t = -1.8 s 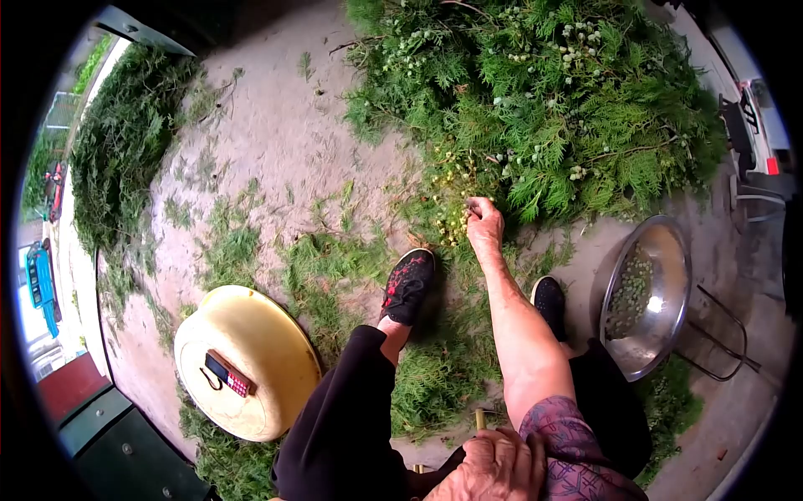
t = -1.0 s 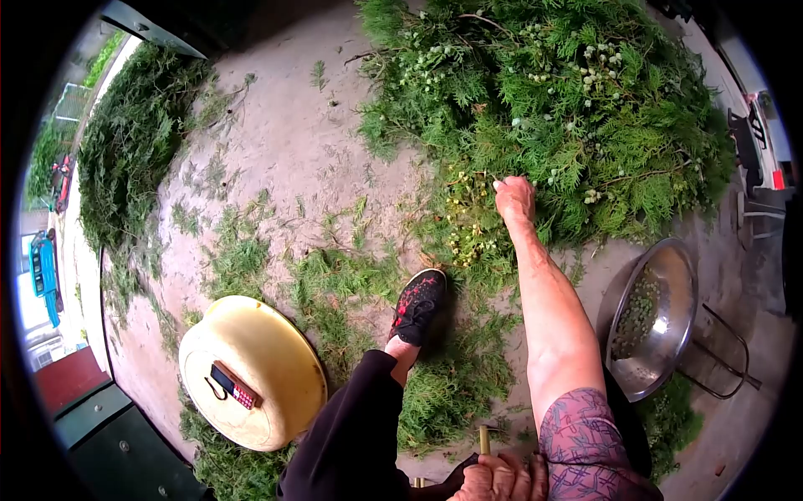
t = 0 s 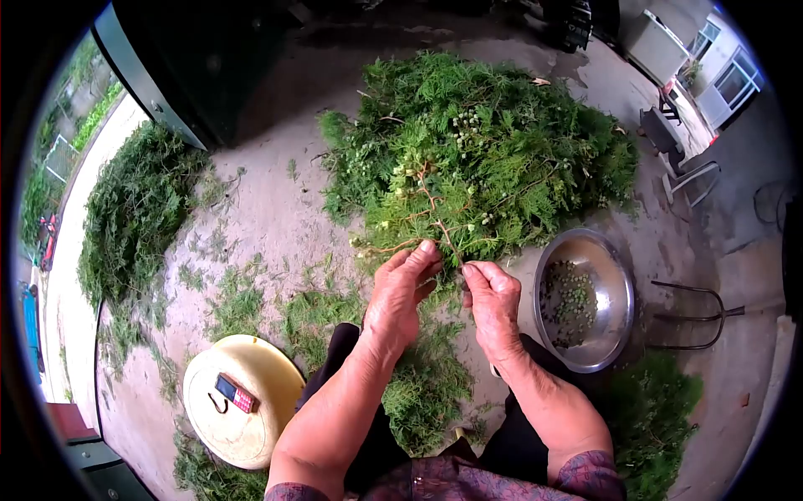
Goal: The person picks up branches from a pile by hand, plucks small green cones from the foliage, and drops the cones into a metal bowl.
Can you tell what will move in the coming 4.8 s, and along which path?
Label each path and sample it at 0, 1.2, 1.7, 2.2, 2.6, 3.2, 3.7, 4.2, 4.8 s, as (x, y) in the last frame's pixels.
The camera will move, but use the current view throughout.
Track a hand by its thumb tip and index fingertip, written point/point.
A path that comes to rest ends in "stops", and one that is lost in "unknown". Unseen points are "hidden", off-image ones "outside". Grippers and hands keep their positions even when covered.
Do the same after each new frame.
cypress sprig with green cones: (429, 210) (461, 215) (461, 217) (483, 218) (477, 218) (469, 218) (480, 226) stops
handful of small green cones: hidden hidden hidden (524, 255) (541, 252) (567, 232) (543, 243) (513, 257) (510, 268)
left hand: (426, 242)/(435, 250) (465, 232)/(473, 237) (462, 234)/(472, 236) (472, 240)/(475, 244) (476, 235)/(478, 257) (462, 240)/(471, 264) (458, 238)/(471, 267) (479, 253)/(474, 256) (484, 253)/(480, 250)
right hand: (467, 269)/(462, 272) (510, 257)/(502, 260) (533, 255)/(531, 244) (532, 259)/(521, 246) (533, 253)/(539, 243) (564, 235)/(567, 230) (525, 263)/(511, 245) (524, 266)/(516, 247) (499, 280)/(497, 247)

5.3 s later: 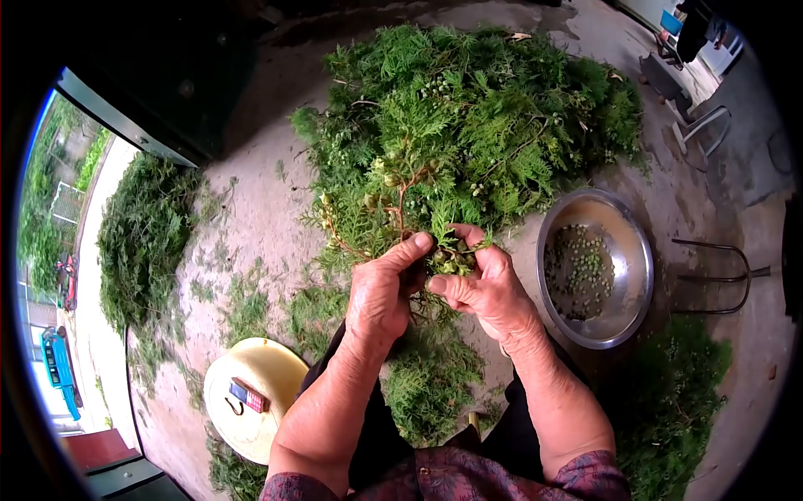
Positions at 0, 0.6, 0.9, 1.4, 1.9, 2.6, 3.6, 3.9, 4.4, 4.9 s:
cypress sprig with green cones: (399, 215) (408, 220) (404, 220) (367, 214) (359, 214) (420, 223) (407, 446) (379, 490) (380, 482) (398, 477)
handful of small green cones: (452, 262) (462, 268) (466, 271) (478, 264) (475, 302) hidden hidden hidden hidden hidden
left hand: (423, 236)/(425, 238) (429, 242)/(429, 242) (423, 243)/(424, 246) (382, 222)/(386, 224) (371, 215)/(372, 227) (423, 232)/(437, 255) (415, 445)/(424, 417) outside/(385, 491) outside/(388, 488) (391, 491)/(404, 475)
right hand: (436, 279)/(441, 236) (442, 260)/(440, 247) (434, 277)/(435, 275) (462, 270)/(461, 251) (472, 272)/(467, 284) (632, 276)/(626, 271) (500, 474)/(501, 463) (442, 499)/(444, 491) (469, 496)/(464, 488) (424, 499)/(422, 495)

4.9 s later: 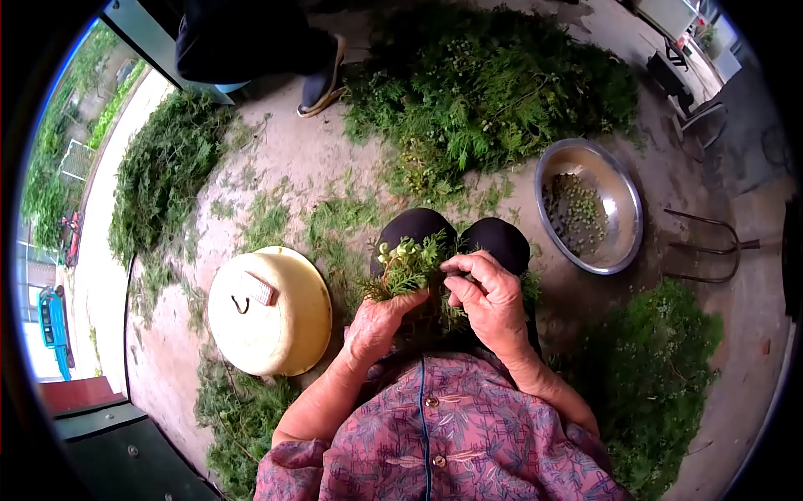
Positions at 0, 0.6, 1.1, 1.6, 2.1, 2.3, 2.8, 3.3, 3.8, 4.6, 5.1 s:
left hand: (407, 315)/(422, 291) (433, 282)/(426, 265) (437, 287)/(429, 266) (425, 276)/(422, 269) (423, 282)/(420, 268) (433, 295)/(428, 281) (412, 287)/(416, 274) (427, 289)/(424, 272) (430, 294)/(432, 281) (429, 282)/(419, 258) (435, 308)/(431, 285)
right hand: (448, 282)/(447, 270) (461, 268)/(453, 269) (465, 269)/(462, 253) (490, 264)/(487, 253) (478, 256)/(477, 255) (490, 241)/(482, 238) (456, 271)/(459, 267) (439, 284)/(434, 262) (466, 258)/(463, 254) (444, 274)/(444, 264) (487, 241)/(479, 239)

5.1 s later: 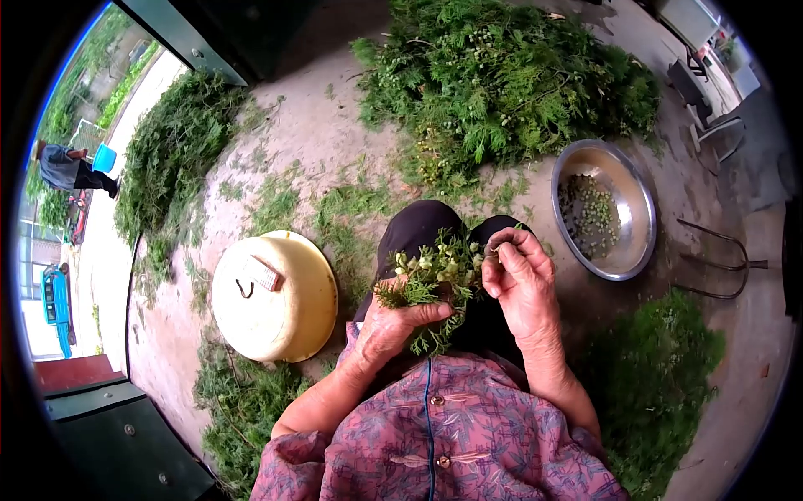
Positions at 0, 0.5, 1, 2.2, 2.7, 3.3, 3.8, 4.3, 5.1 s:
cypress sprig with green cones: (437, 278) (442, 278) (443, 274) (444, 265) (422, 262) (413, 265) (414, 259) (424, 270) (433, 282)
left hand: (447, 308)/(443, 284) (443, 299)/(442, 305) (433, 296)/(441, 289) (412, 291)/(414, 271) (419, 282)/(423, 266) (422, 283)/(416, 255) (397, 271)/(404, 263) (415, 279)/(412, 271) (419, 293)/(419, 274)
right hand: (507, 243)/(498, 240) (447, 298)/(448, 279) (465, 273)/(449, 270) (666, 230)/(660, 225) (429, 285)/(429, 261) (470, 244)/(468, 229) (431, 247)/(430, 238) (437, 246)/(430, 251) (424, 275)/(421, 265)

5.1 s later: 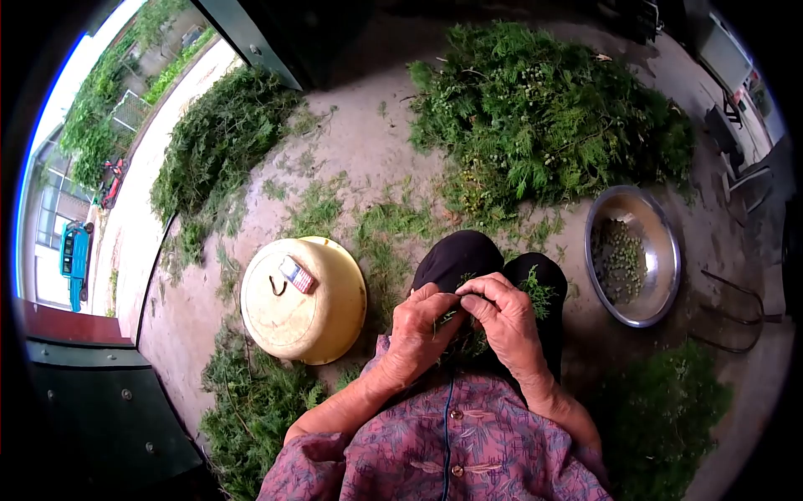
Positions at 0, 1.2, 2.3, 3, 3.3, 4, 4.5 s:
cypress sprig with green cones: (472, 307) (448, 305) (453, 319) (429, 298) (432, 285) (438, 284) (453, 275)
left hand: (457, 315)/(460, 298) (427, 328)/(432, 299) (431, 338)/(445, 312) (456, 347)/(451, 338) (459, 344)/(455, 332) (452, 340)/(454, 317) (473, 317)/(462, 306)
right hand: (465, 299)/(464, 290) (438, 305)/(439, 284) (672, 252)/(678, 251) (490, 300)/(488, 291) (491, 321)/(484, 301) (496, 329)/(495, 318) (496, 324)/(494, 310)

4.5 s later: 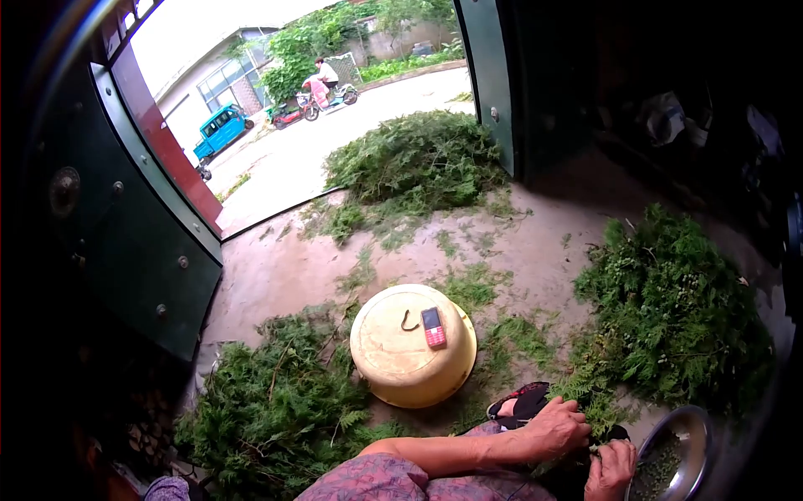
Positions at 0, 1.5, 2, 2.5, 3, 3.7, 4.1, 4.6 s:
cypress sprig with green cones: (590, 413) (589, 436) (588, 445) stops
left hand: (577, 447)/(576, 436) (587, 432)/(583, 437) (583, 435)/(585, 438) (584, 438)/(583, 441) (582, 435)/(581, 440) (582, 434)/(580, 439) (584, 439)/(581, 443) (584, 442)/(581, 446)
right hand: (598, 456)/(604, 447) (600, 435)/(607, 425) (599, 442)/(607, 432) (609, 442)/(605, 432) (612, 440)/(611, 432) (618, 438)/(613, 436) (599, 441)/(607, 436) (604, 441)/(601, 431)

